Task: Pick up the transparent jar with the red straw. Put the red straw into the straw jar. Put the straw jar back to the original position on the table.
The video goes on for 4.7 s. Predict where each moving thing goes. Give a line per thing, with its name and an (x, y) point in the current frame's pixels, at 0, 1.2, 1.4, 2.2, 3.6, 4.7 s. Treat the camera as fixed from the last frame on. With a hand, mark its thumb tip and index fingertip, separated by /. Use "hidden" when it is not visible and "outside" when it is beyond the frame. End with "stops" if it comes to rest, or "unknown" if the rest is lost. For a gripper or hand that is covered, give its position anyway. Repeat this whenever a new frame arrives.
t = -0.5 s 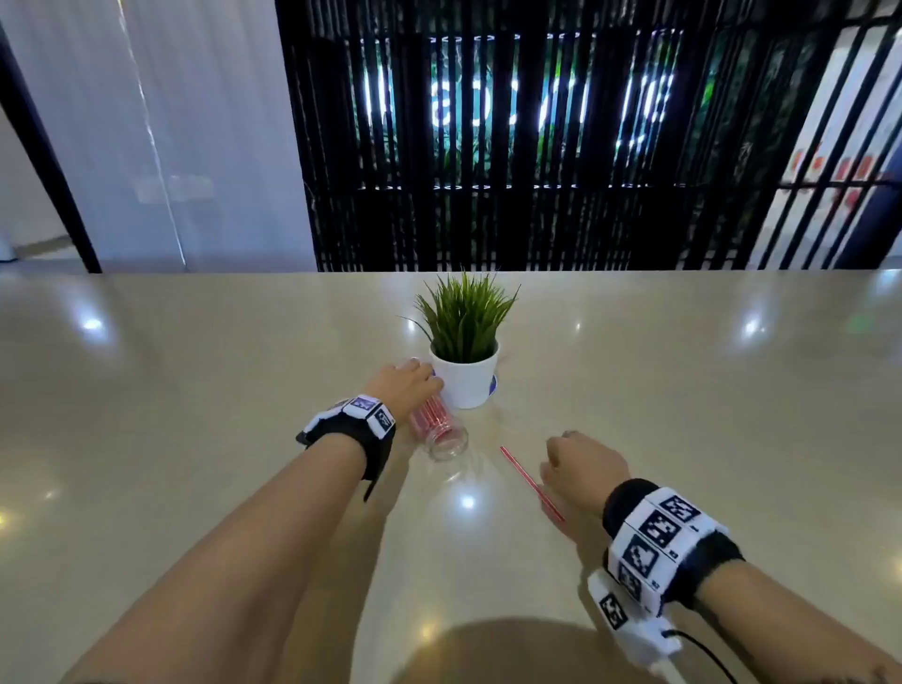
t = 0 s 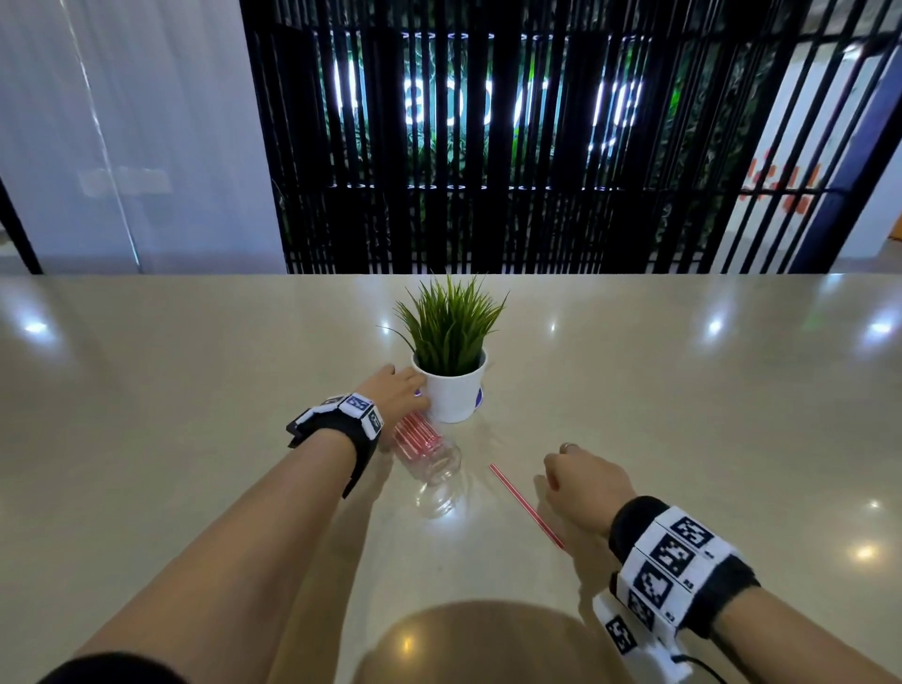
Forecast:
transparent jar of red straws: (421, 444) (422, 378) (425, 383) (436, 385) (458, 377) (482, 419)
single red straw: (527, 506) (528, 505) (520, 502) (556, 305) hidden hidden
left hand: (391, 446)/(424, 403) (461, 368)/(406, 354) (464, 373)/(406, 356) (479, 372)/(415, 352) (501, 366)/(436, 341) (508, 440)/(457, 377)
right hand: (550, 470)/(561, 485) (535, 503)/(533, 497) (537, 505)/(531, 501) (554, 309)/(562, 297) (530, 244)/(546, 245) (474, 406)/(468, 378)

